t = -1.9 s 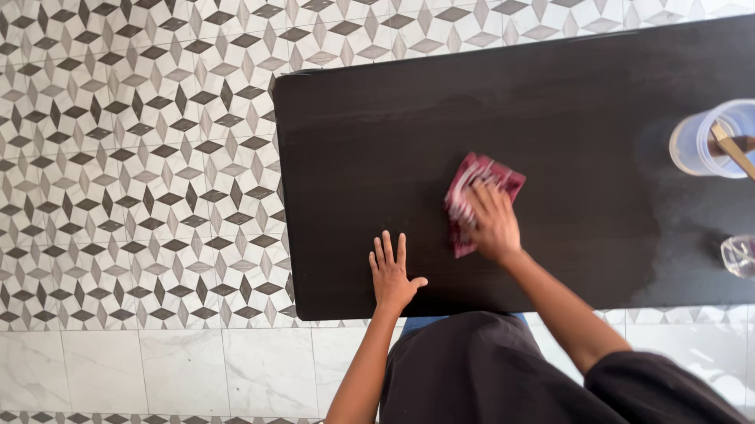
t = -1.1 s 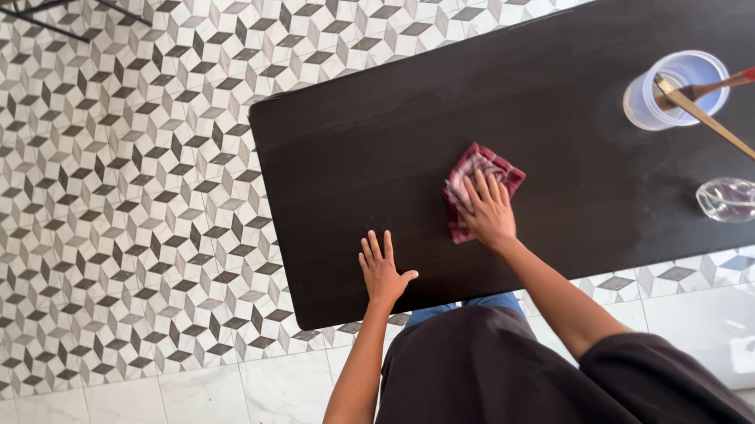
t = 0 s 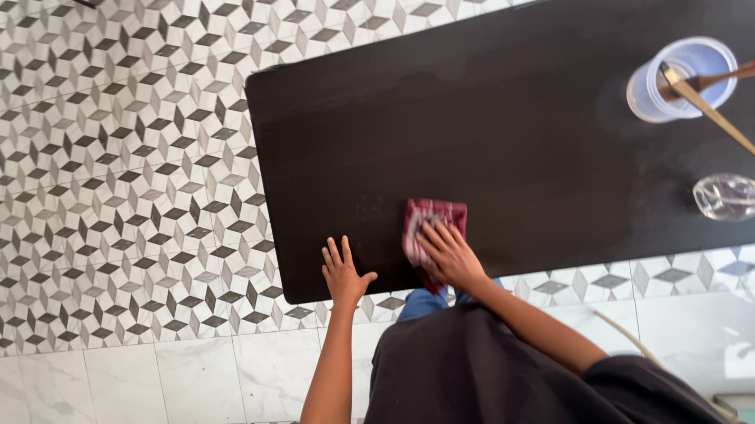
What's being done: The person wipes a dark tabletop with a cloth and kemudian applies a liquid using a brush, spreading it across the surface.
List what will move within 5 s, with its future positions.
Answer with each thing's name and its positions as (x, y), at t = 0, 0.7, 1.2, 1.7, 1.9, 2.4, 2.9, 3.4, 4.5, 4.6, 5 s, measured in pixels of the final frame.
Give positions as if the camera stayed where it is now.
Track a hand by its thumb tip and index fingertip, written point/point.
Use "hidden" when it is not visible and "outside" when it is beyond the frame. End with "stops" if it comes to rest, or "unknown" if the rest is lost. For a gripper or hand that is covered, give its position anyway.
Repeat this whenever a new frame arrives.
maroon checked cloth: (433, 236) (441, 227) (437, 219) (348, 237) (362, 217) (366, 246) (406, 241) (369, 203) (287, 152) (294, 152) (361, 139)
left hand: (375, 275)/(343, 237) (378, 271)/(345, 241) (480, 232)/(453, 197) (375, 234)/(350, 224) (390, 206)/(366, 191) (387, 237)/(367, 222) (435, 240)/(421, 217) (394, 192)/(377, 169) (302, 138)/(276, 129) (311, 139)/(285, 130) (385, 148)/(369, 122)
right hand: (426, 263)/(419, 232) (431, 254)/(428, 223) (474, 204)/(478, 172) (465, 205)/(472, 169) (466, 204)/(473, 168) (465, 220)/(473, 170) (465, 219)/(473, 167) (465, 219)/(473, 164) (459, 215)/(468, 162) (460, 217)/(468, 163) (463, 220)/(476, 161)

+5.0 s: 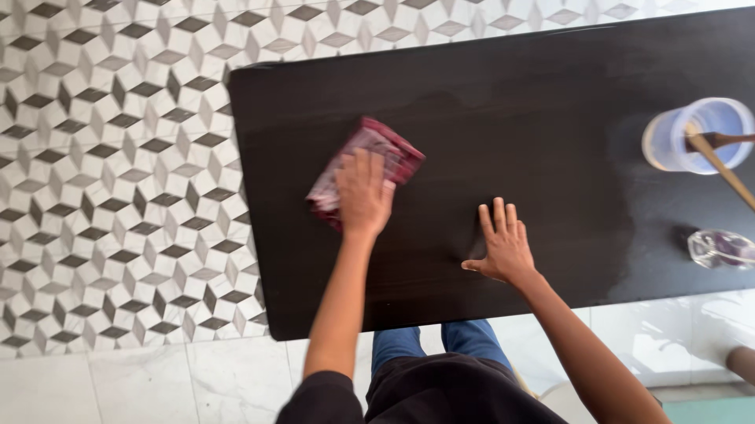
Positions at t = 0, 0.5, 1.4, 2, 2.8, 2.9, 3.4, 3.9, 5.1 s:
maroon checked cloth: (365, 172) (314, 183) (351, 210) (290, 249) (335, 292) (298, 298) (419, 308) (339, 310) (344, 287)
left hand: (391, 185)/(375, 154) (345, 189)/(322, 162) (382, 223)/(364, 193) (318, 252)/(296, 229) (356, 306)/(340, 282) (320, 305)/(297, 285) (427, 340)/(436, 310) (350, 338)/(345, 311) (353, 308)/(351, 281)

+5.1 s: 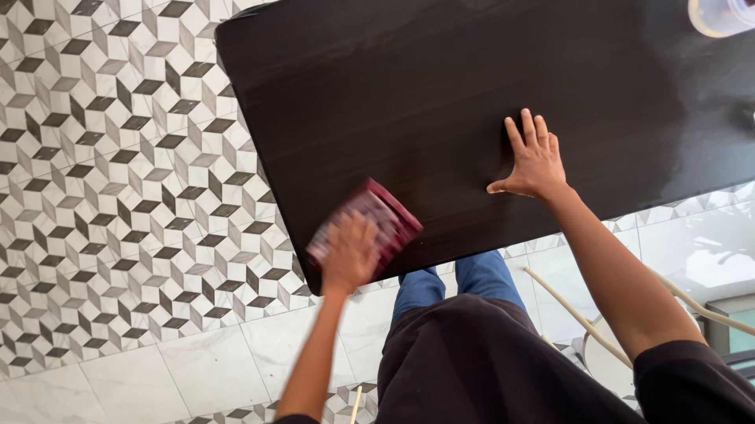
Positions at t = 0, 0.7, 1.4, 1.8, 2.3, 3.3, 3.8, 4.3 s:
maroon checked cloth: (365, 228) (418, 237) (449, 232) (417, 209) (402, 191) (509, 163) (527, 176) (420, 198)
left hand: (377, 249)/(371, 221) (436, 259)/(427, 229) (358, 243)/(311, 210) (357, 251)/(308, 218) stops
right hand: (489, 193)/(509, 119) (493, 191)/(514, 119) (426, 252)/(442, 209) (388, 227)/(409, 174) (378, 209)/(397, 158) (483, 165)/(531, 130) (501, 179)/(547, 144) (393, 222)/(413, 170)

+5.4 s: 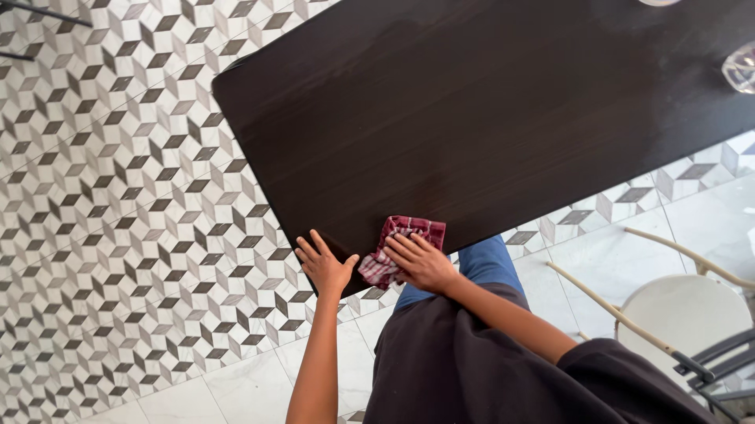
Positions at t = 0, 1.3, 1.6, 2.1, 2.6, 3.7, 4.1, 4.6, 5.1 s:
maroon checked cloth: (403, 250) (470, 196) (522, 165) (376, 231) (514, 138) (475, 96) (348, 163) (470, 51) (370, 136)
right hand: (395, 277)/(386, 246) (454, 214)/(463, 180) (503, 172)/(526, 143) (369, 249)/(357, 221) (495, 148)/(514, 117) (459, 106)/(473, 73) (344, 182)/(325, 158) (457, 65)/(463, 30) (366, 157)/(350, 131)

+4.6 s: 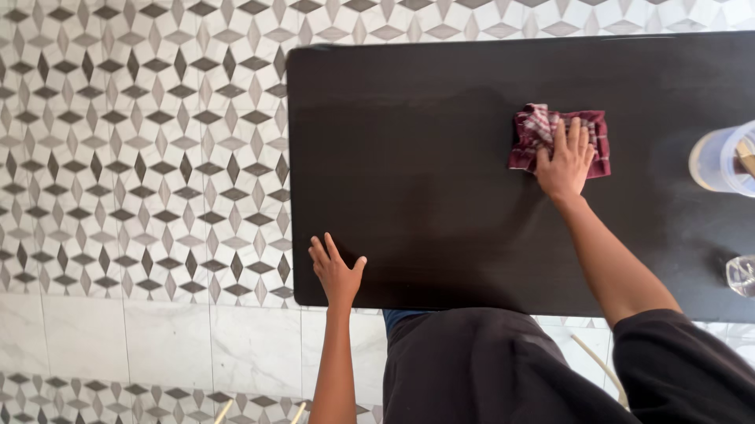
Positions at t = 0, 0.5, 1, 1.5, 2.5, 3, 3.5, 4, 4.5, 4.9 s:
maroon checked cloth: (559, 143) (436, 173) (499, 142) (347, 142) (363, 184) (463, 178) (461, 247) (424, 280) (421, 225) (455, 238)
left hand: (365, 260)/(325, 235) (354, 276)/(333, 239) (358, 278)/(339, 240) (359, 280)/(340, 241) (360, 280)/(341, 241) (355, 279)/(335, 240) (355, 278)/(335, 240) (354, 280)/(336, 241) (354, 280)/(335, 241) (360, 284)/(334, 241)
right hand: (541, 149)/(562, 121) (422, 190)/(421, 160) (477, 148)/(501, 118) (331, 163)/(326, 129) (346, 203)/(350, 170) (437, 188)/(460, 163) (439, 260)/(452, 230) (408, 301)/(408, 270) (401, 244)/(414, 210) (433, 253)/(449, 221)

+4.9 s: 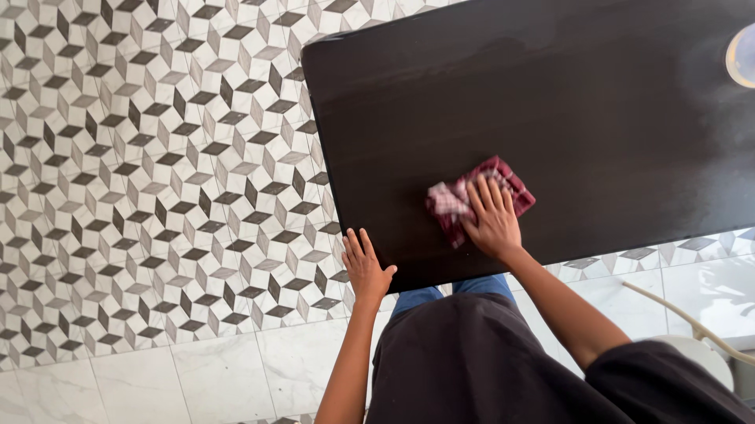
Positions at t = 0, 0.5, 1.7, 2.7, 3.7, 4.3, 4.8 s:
maroon checked cloth: (479, 199) (459, 213) (405, 152) (405, 131) (426, 240) (422, 224) (422, 231)
left hand: (394, 267)/(360, 231) (394, 268)/(358, 231) (394, 268)/(358, 230) (397, 267)/(359, 227) (394, 267)/(361, 226) (394, 263)/(363, 239) (446, 223)/(402, 221)
right hand: (460, 220)/(470, 184) (451, 238)/(446, 201) (393, 178)/(389, 141) (387, 154)/(391, 118) (418, 265)/(408, 237) (415, 248)/(406, 215) (483, 220)/(479, 201)

